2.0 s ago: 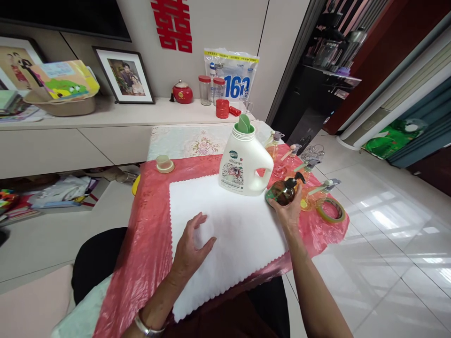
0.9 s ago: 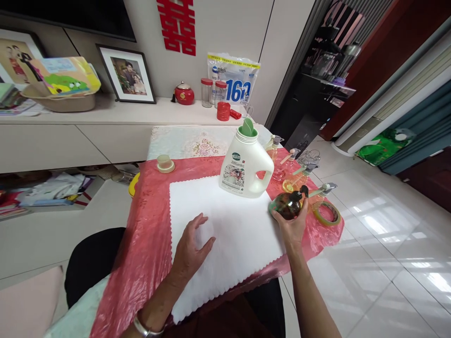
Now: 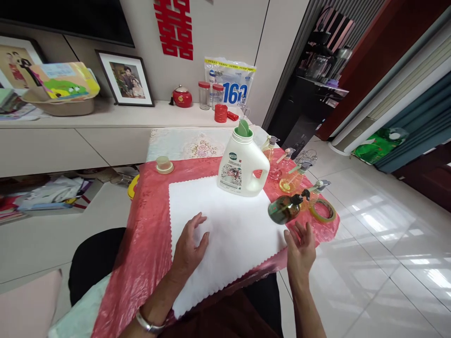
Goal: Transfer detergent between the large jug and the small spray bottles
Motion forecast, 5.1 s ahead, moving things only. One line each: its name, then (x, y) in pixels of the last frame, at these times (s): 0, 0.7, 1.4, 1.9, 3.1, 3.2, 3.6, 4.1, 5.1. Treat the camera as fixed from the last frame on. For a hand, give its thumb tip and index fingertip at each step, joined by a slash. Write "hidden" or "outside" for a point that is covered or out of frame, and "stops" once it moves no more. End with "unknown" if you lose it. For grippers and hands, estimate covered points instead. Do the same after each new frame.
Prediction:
large white detergent jug: (242, 165) (242, 165) (242, 165) (242, 165) (242, 165) (242, 165) (242, 165) (242, 165) (228, 167)
left hand: (205, 231)/(200, 214) (203, 229)/(198, 215) (182, 221)/(170, 202) (190, 241)/(175, 220) (184, 241)/(183, 212) (185, 240)/(183, 213) (186, 240)/(184, 212) (187, 238)/(201, 220) (187, 239)/(196, 235)
right hand: (286, 228)/(306, 220) (210, 241)/(212, 220) (230, 224)/(232, 205) (226, 238)/(249, 219) (228, 232)/(235, 205) (229, 231)/(234, 205) (225, 231)/(227, 205) (260, 176)/(268, 157) (249, 173)/(253, 159)

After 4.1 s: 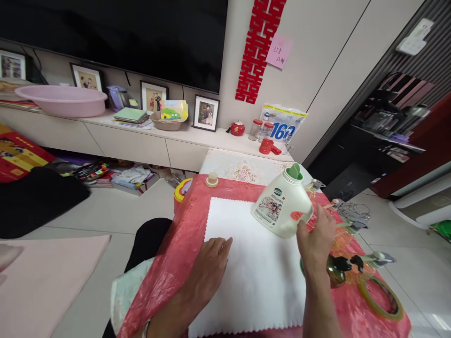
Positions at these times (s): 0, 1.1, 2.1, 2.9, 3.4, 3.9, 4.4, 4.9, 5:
large white detergent jug: (282, 205) (269, 201) stops
dark green round bottle: (334, 272) (334, 272) (327, 267) (253, 309) (253, 299) (249, 286) (299, 243) (321, 197) (319, 192)
black pump head with tube: (352, 263) (352, 263) (351, 259) (257, 281) (251, 262) (244, 228) (219, 216) (219, 223) (218, 223)
left hand: (216, 256)/(232, 243) (215, 258)/(223, 256) (237, 270)/(245, 257) (256, 305)/(263, 291) (248, 288)/(261, 281) (251, 247)/(243, 230) (221, 218)/(219, 215) (225, 228)/(221, 225) (224, 228)/(221, 224)
right hand: (304, 221)/(314, 204) (289, 213)/(294, 200) (313, 265)/(346, 262) outside/(244, 276) outside/(241, 265) (245, 315)/(251, 257) (290, 252)/(308, 222) (309, 207)/(325, 179) (309, 201)/(322, 173)

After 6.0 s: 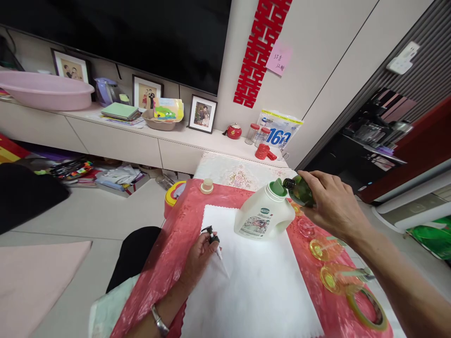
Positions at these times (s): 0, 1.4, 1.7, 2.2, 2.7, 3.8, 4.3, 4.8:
right hand: (308, 201)/(300, 174) (311, 197)/(296, 175) (312, 196)/(296, 176) (312, 195)/(295, 176) (312, 194)/(294, 176) (314, 192)/(294, 175) stops

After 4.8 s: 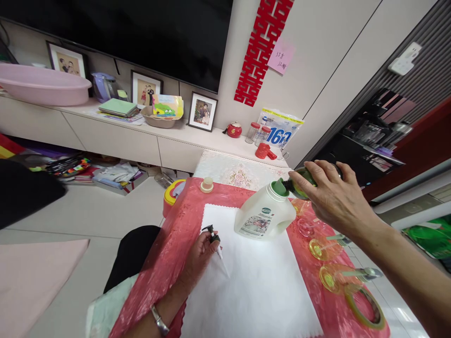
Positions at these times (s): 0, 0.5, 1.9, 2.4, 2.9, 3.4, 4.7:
dark green round bottle: (304, 182) (307, 178) (312, 172) (314, 227) (277, 294) (259, 296) (253, 300)
black pump head with tube: (212, 235) (212, 235) (212, 235) (213, 235) (211, 229) (218, 238) (238, 269)
left hand: (219, 239)/(216, 235) (218, 239)/(216, 235) (218, 239)/(217, 235) (220, 241)/(216, 235) (218, 232)/(214, 230) (225, 244)/(219, 236) (249, 283)/(243, 265)
right hand: (319, 191)/(294, 176) (321, 186)/(294, 174) (317, 178)/(294, 171) (310, 239)/(313, 206) (272, 306)/(279, 270) (260, 311)/(264, 268) (246, 319)/(259, 271)

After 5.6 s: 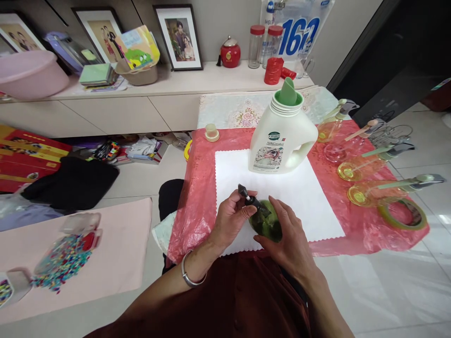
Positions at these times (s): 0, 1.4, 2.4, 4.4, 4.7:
dark green round bottle: (266, 221) (264, 220) (261, 227) (231, 125) (230, 126)
black pump head with tube: (248, 197) (251, 196) (246, 198) (227, 107) (230, 106)
left hand: (259, 206)/(255, 194) (256, 204)/(252, 189) (257, 213)/(249, 187) (232, 118)/(230, 106) (221, 122)/(217, 107)
right hand: (261, 232)/(269, 197) (259, 234)/(271, 196) (254, 247)/(262, 200) unknown

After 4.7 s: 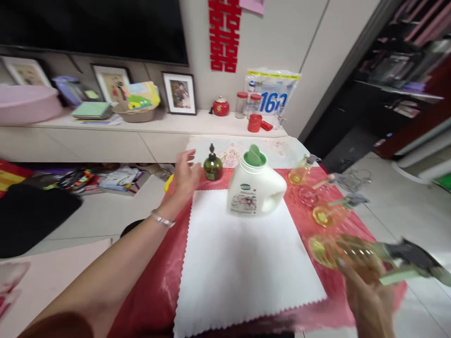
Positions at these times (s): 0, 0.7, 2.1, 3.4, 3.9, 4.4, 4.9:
ribbed yellow spray bottle: hidden (253, 295) outside outside outside outside (243, 333)
gray and green trigger spray head: hidden (305, 268) hidden hidden hidden hidden (66, 240)
left hand: (202, 166)/(200, 153) (262, 298)/(254, 249) outside/(231, 297) (221, 291)/(237, 265) (207, 310)/(232, 285) outside/(223, 284) (134, 237)/(150, 217)

